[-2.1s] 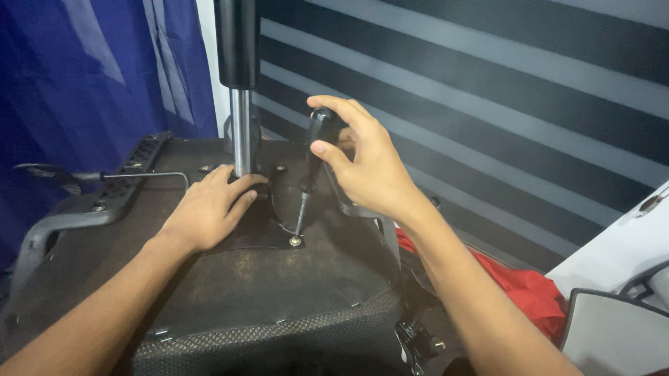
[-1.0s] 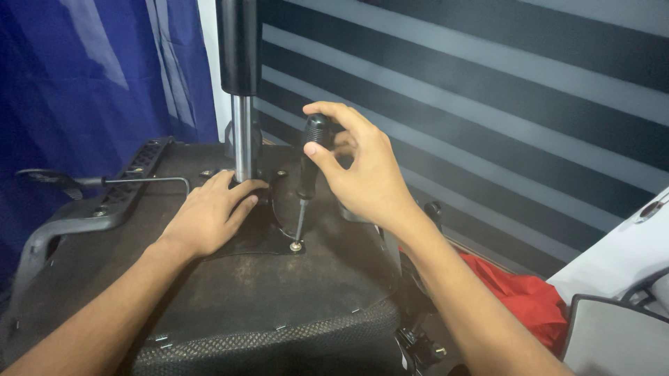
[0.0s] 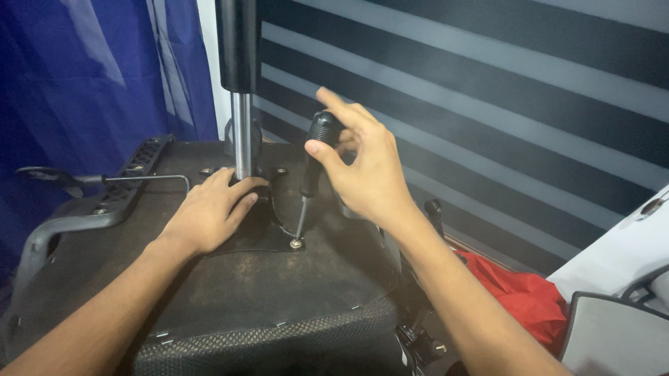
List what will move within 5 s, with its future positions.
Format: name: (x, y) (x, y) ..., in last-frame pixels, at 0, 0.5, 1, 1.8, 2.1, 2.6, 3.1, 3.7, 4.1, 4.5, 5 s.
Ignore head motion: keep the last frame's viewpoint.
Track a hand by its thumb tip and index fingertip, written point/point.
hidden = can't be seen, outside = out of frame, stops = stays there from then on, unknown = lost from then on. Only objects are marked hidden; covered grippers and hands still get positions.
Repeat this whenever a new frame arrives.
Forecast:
right hand: (309, 145)/(317, 92) (298, 139)/(307, 111) (302, 142)/(328, 108) (294, 139)/(305, 112) (300, 143)/(316, 109) (309, 147)/(302, 106) (295, 135)/(305, 110) (315, 136)/(309, 105) (297, 139)/(312, 111) (311, 142)/(305, 103) (301, 142)/(310, 109)

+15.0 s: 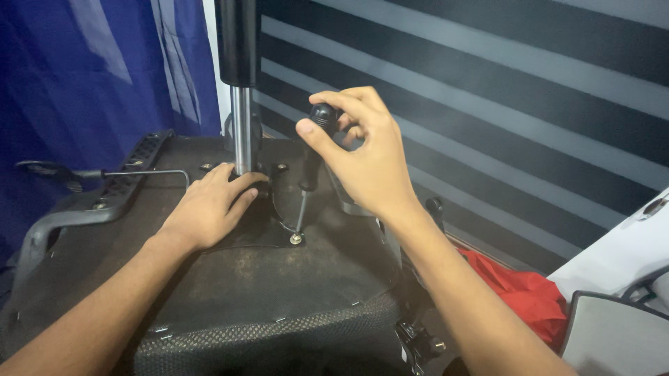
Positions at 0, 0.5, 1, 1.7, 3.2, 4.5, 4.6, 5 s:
right hand: (304, 129)/(312, 103) (314, 133)/(325, 82) (293, 130)/(303, 104) (295, 125)/(296, 104) (316, 127)/(304, 96) (297, 128)/(309, 103) (299, 130)/(311, 106) (317, 129)/(305, 96)

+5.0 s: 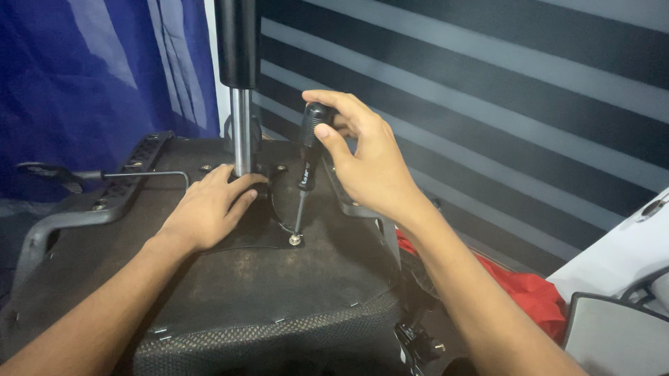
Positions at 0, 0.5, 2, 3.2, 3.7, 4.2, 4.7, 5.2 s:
right hand: (317, 129)/(305, 96) (305, 128)/(310, 104) (304, 129)/(307, 101) (308, 130)/(307, 102) (305, 127)/(312, 104) (325, 130)/(326, 85) (298, 131)/(313, 101) (309, 131)/(314, 100)

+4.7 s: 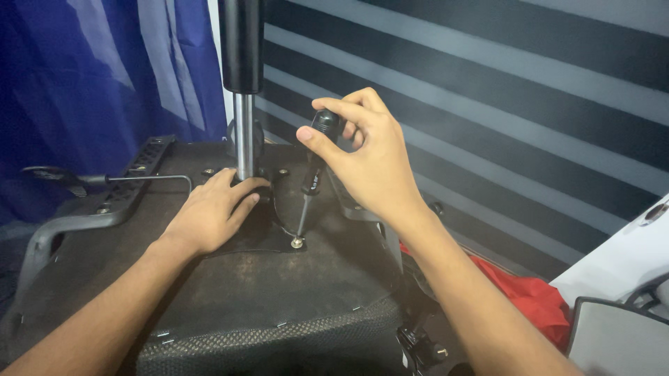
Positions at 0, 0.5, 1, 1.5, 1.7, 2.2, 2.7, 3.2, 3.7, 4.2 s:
right hand: (300, 135)/(314, 105) (311, 135)/(315, 104) (295, 136)/(313, 110) (318, 130)/(312, 85) (319, 136)/(313, 110) (301, 134)/(309, 106) (316, 138)/(307, 99) (309, 135)/(318, 101) (315, 131)/(314, 102) (311, 139)/(306, 99)

